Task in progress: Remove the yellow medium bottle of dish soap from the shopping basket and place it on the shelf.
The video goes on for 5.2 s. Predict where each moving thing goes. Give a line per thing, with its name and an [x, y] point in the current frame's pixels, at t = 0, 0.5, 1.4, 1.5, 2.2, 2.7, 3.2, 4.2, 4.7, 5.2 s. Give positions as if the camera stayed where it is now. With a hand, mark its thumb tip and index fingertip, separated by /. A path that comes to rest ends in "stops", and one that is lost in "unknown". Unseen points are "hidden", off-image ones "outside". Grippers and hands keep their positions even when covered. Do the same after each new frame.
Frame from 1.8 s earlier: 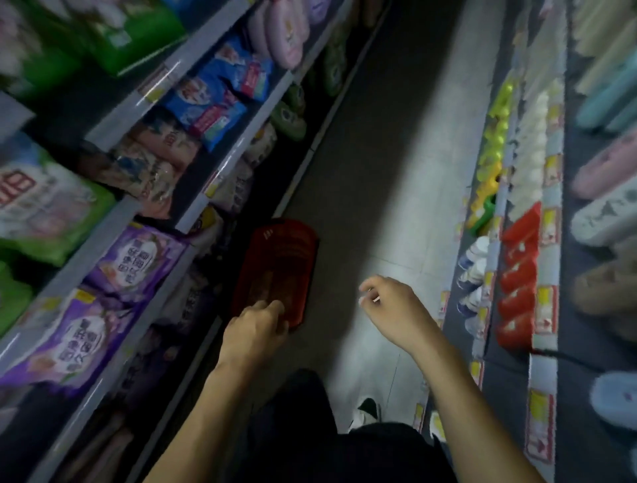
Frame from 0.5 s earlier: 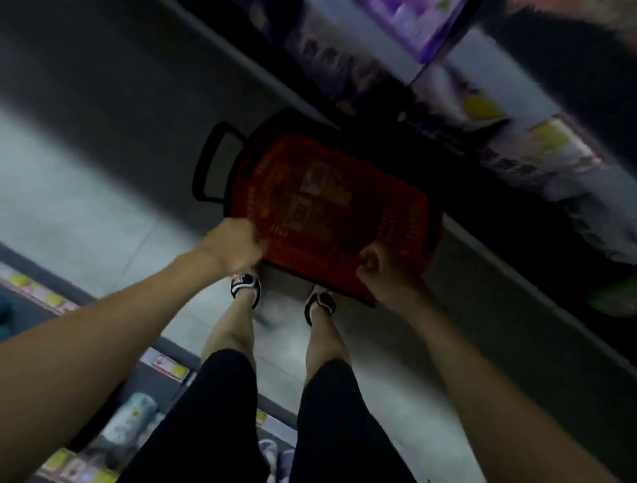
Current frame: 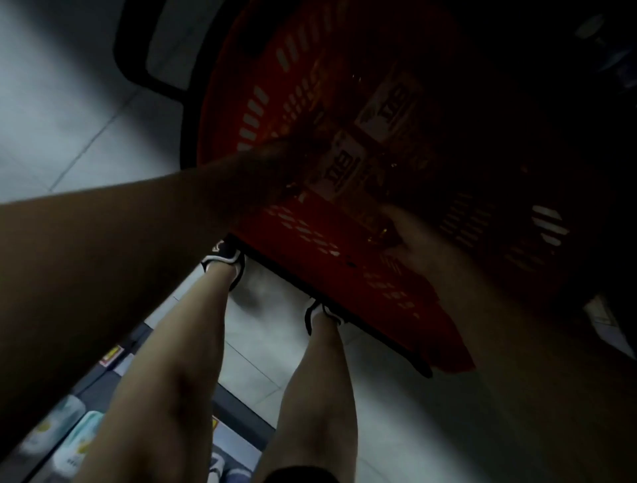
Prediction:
yellow dish soap pump bottle: [345, 179] [391, 201] hidden hidden hidden hidden hidden hidden hidden hidden
right hand: [372, 206]/[361, 212] [389, 293]/[385, 249] unknown

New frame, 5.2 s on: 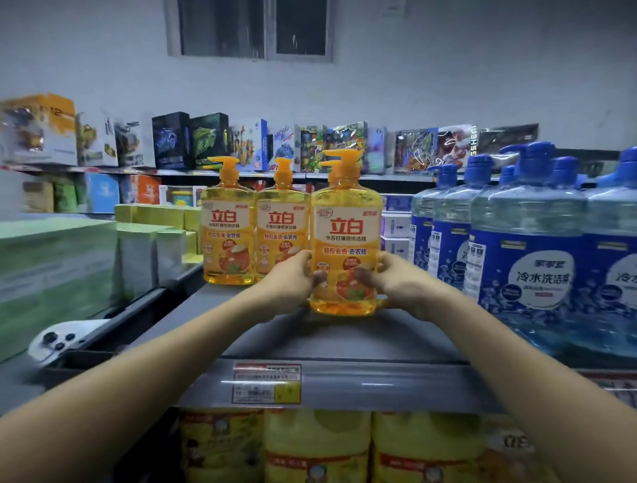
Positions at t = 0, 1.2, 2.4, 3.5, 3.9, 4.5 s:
left hand: [322, 269]/[325, 259] [332, 281]/[322, 236] unknown
right hand: [349, 269]/[344, 263] [375, 274]/[379, 235] unknown

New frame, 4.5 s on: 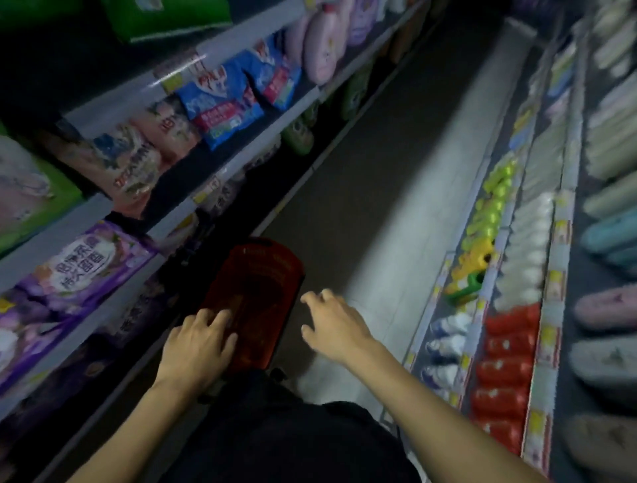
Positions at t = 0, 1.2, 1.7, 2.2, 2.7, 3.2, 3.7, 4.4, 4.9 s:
yellow dish soap pump bottle: [226, 312] [226, 312] [231, 310] [237, 308] [141, 321] hidden hidden hidden hidden

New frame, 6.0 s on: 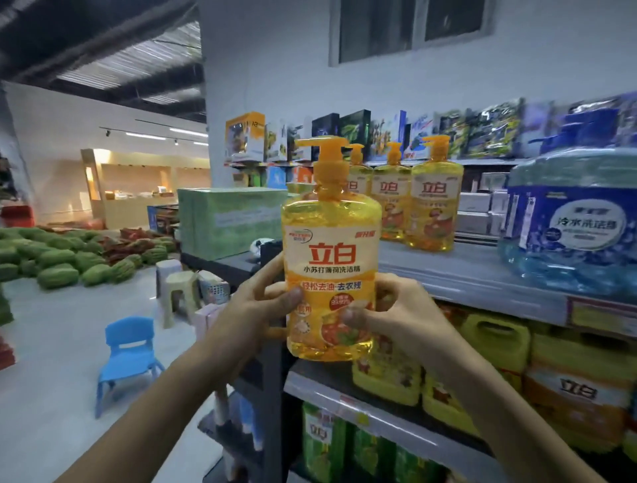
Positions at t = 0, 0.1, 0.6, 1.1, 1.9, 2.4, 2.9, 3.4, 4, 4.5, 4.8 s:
yellow dish soap pump bottle: [434, 201] [434, 201] [434, 201] [434, 201] [429, 200] [424, 198] [389, 199] hidden hidden hidden hidden
yellow dish soap pump bottle: [331, 271] [321, 243] [339, 189] [360, 197] [383, 198] [383, 198] [358, 197] hidden hidden hidden hidden
left hand: [303, 294]/[306, 257] [299, 265]/[305, 236] [326, 205]/[336, 185] [353, 207]/[361, 197] [379, 226]/[370, 202] [379, 223]/[366, 206] [401, 282]/[409, 257] outside unknown
right hand: [338, 317]/[340, 289] [327, 283]/[331, 261] [346, 224]/[352, 209] [363, 219]/[366, 212] [425, 228]/[449, 218] [424, 228]/[446, 220] [427, 279]/[450, 256] outside unknown

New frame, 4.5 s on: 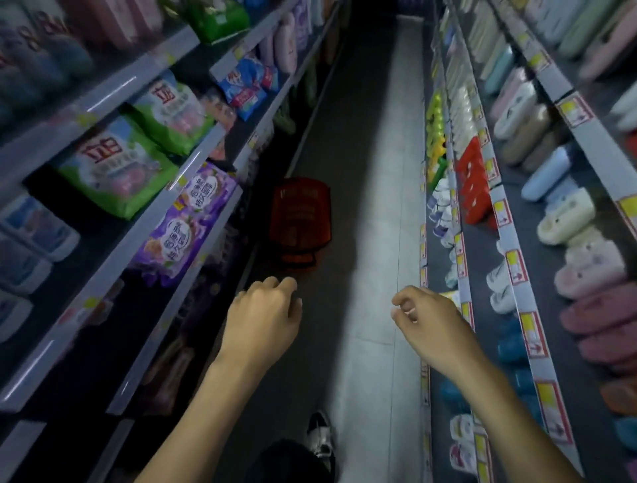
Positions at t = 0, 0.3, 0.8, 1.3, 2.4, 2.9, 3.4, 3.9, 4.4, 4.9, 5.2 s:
yellow dish soap pump bottle: hidden hidden hidden hidden [299, 206] [300, 211] [301, 216] [299, 151] [366, 115] [457, 156] [473, 275]
left hand: [301, 298]/[296, 287] [335, 212]/[331, 217] [364, 138]/[359, 139] [304, 123]/[300, 128] unknown
right hand: [394, 311]/[391, 306] [437, 230]/[423, 234] [423, 144]/[420, 146] [342, 101]/[340, 105] [299, 178]/[296, 184] unknown

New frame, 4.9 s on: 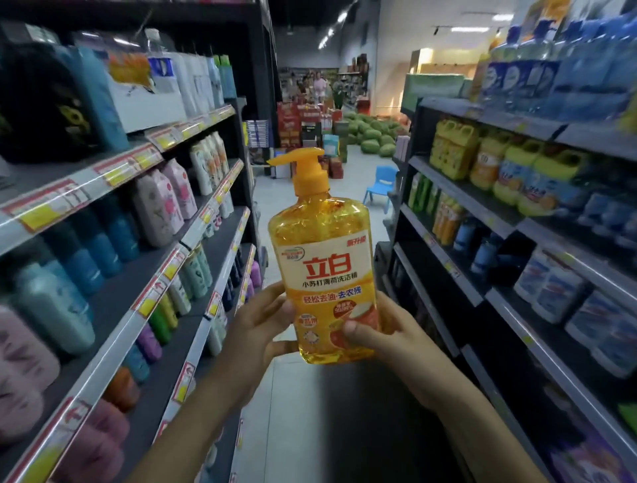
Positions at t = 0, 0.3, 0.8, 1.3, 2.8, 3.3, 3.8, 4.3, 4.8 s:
yellow dish soap pump bottle: [325, 276] [328, 211] [328, 154] [332, 122] [424, 70] [449, 77] [460, 76] [467, 77] [444, 72]
left hand: [304, 304]/[307, 286] [307, 219]/[312, 214] [309, 146]/[310, 146] [317, 127]/[319, 119] [415, 83]/[423, 76] [443, 86]/[452, 80] [453, 95]/[463, 80] [459, 94]/[467, 84] [438, 86]/[447, 79]
right hand: [341, 328]/[340, 293] [338, 240]/[337, 226] [324, 167]/[327, 161] [325, 136]/[330, 129] [418, 87]/[428, 79] [445, 89]/[448, 86] [470, 84]/[473, 85] [469, 90]/[475, 84] [448, 85]/[455, 83]

